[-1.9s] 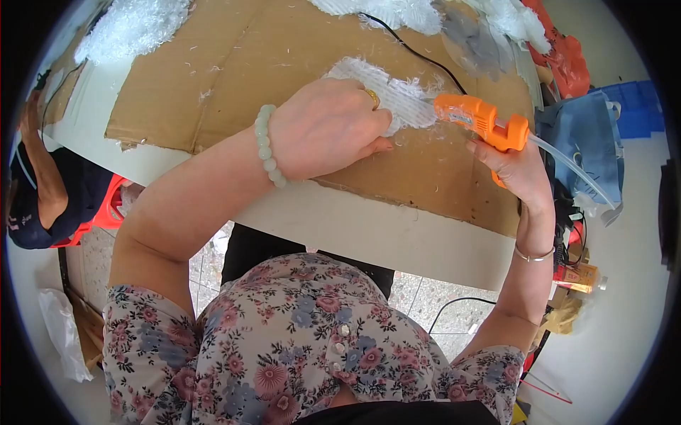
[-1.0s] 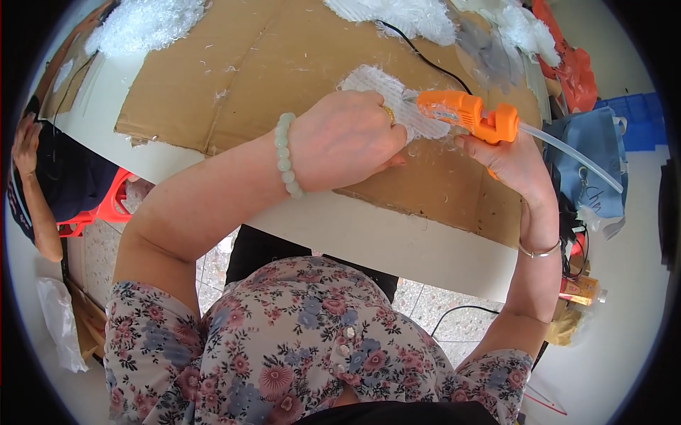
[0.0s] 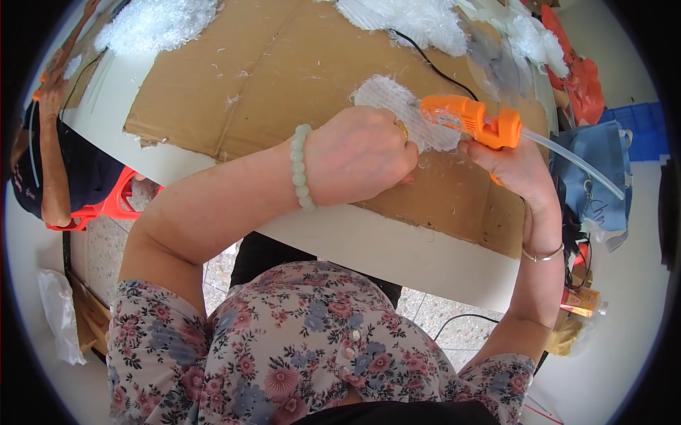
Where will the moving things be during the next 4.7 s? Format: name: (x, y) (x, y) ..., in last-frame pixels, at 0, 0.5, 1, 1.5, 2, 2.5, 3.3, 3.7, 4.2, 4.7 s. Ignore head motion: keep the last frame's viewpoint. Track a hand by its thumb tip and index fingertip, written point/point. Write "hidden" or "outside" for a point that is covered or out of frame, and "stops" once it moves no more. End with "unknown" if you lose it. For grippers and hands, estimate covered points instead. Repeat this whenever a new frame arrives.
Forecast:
orange hot glue gun: (471, 117) (475, 116) (475, 111) (433, 84) (423, 76) (413, 80) (472, 105) (501, 121) (486, 144) (464, 130)
white frayed fabric piece: (405, 113) (410, 114) (423, 122) (369, 94) (368, 93) (369, 97) (372, 94) (370, 93) stops
left hand: (390, 178)/(392, 151) (402, 176)/(388, 158) (406, 188)/(410, 160) (356, 162)/(350, 135) (349, 144)/(342, 139) (357, 172)/(348, 140) (359, 164)/(356, 135) (364, 157)/(347, 136) stops
right hand: (467, 150)/(473, 138) (468, 146)/(475, 138) (470, 144)/(485, 131) (430, 115)/(437, 104) (417, 107)/(432, 96) (412, 112)/(423, 99) (461, 133)/(465, 124) (482, 148)/(487, 140) (472, 173)/(478, 164) (448, 156)/(453, 145)

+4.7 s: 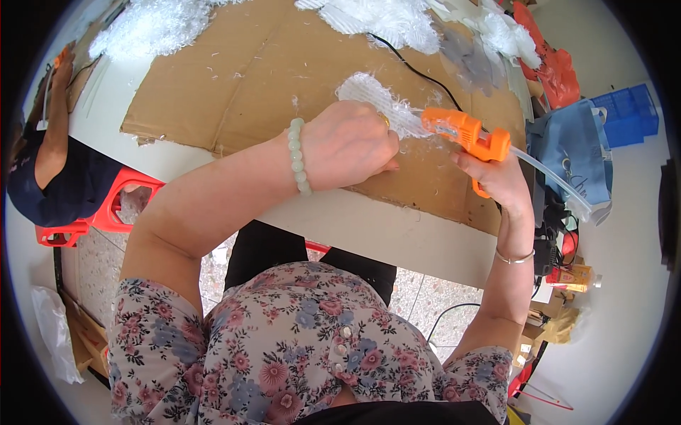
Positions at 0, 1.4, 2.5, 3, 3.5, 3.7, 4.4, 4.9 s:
orange hot glue gun: (468, 133) (414, 100) (435, 104) (513, 116) (479, 147) (475, 141) (490, 155) (460, 116)
right hand: (457, 156)/(460, 147) (411, 129)/(415, 115) (425, 133)/(430, 120) (487, 144)/(488, 127) (465, 168)/(468, 153) (463, 162)/(466, 147) (470, 172)/(473, 160) (437, 126)/(437, 111)

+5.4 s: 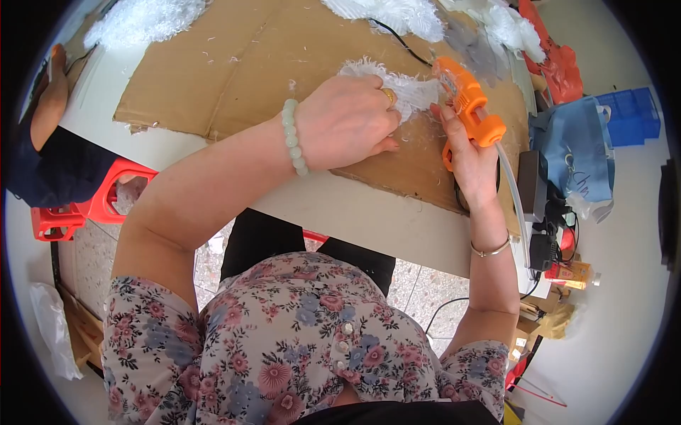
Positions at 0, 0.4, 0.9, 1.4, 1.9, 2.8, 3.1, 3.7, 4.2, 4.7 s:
orange hot glue gun: (468, 100) (460, 96) (465, 93) (464, 94) (496, 121) (481, 103) (484, 110) (486, 124) (478, 122) (468, 120)
right hand: (442, 114)/(447, 102) (438, 115)/(441, 104) (443, 102)/(441, 92) (447, 105)/(443, 96) (482, 133)/(483, 123) (466, 113)/(471, 119) (471, 120)/(475, 126) (471, 137)/(475, 140) (464, 138)/(467, 138) (452, 137)/(457, 137)

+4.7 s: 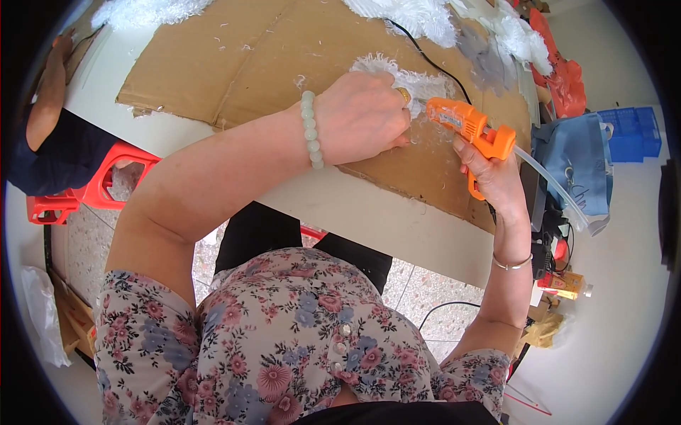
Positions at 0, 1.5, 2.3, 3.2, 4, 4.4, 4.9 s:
orange hot glue gun: (472, 126) (493, 141) (494, 142) (485, 131) (488, 132) (491, 133) (483, 132)
right hand: (456, 141)/(460, 142) (479, 150)/(478, 150) (477, 153)/(477, 152) (468, 141)/(469, 141) (470, 140)/(471, 141) (472, 142)/(472, 143) (466, 143)/(467, 145)

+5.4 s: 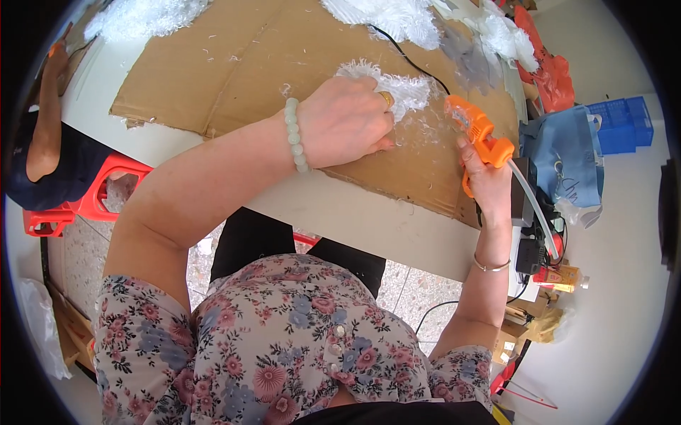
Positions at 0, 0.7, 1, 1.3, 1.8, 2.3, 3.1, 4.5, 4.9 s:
orange hot glue gun: (480, 130) (478, 127) (469, 114) (457, 125) (458, 124) (469, 113) (442, 105) (448, 120) (447, 121)
right hand: (461, 141)/(464, 142) (454, 142)/(458, 137) (454, 130)/(459, 126) (447, 142)/(455, 135) (447, 140)/(454, 136) (451, 128)/(455, 126) (431, 126)/(435, 118) (436, 143)/(440, 126) (436, 142)/(440, 126)

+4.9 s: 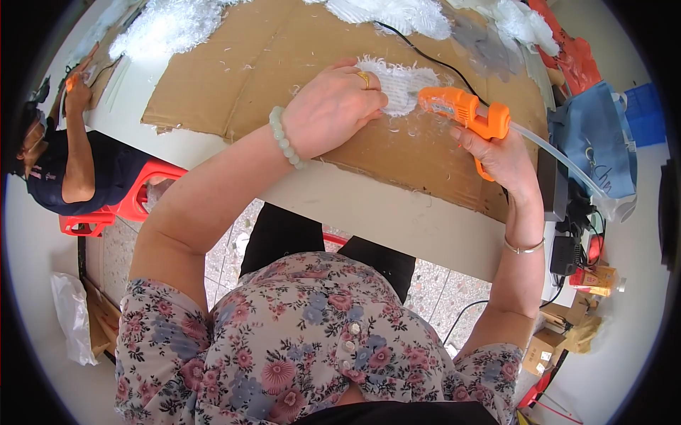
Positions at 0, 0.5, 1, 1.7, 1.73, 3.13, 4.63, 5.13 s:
orange hot glue gun: (465, 109) (468, 113) (477, 114) (468, 120) (468, 120) (482, 115) (481, 119) (470, 103)
left hand: (377, 112)/(378, 106) (378, 108)/(371, 107) (382, 108)/(369, 105) (380, 108)/(367, 105) (381, 108)/(366, 105) (369, 103)/(370, 87) (358, 94)/(351, 95) (357, 95)/(351, 95)
right hand: (454, 133)/(459, 117) (458, 137)/(461, 121) (462, 137)/(464, 122) (460, 146)/(459, 130) (460, 147)/(459, 130) (465, 141)/(467, 128) (470, 142)/(471, 129) (458, 123)/(459, 116)

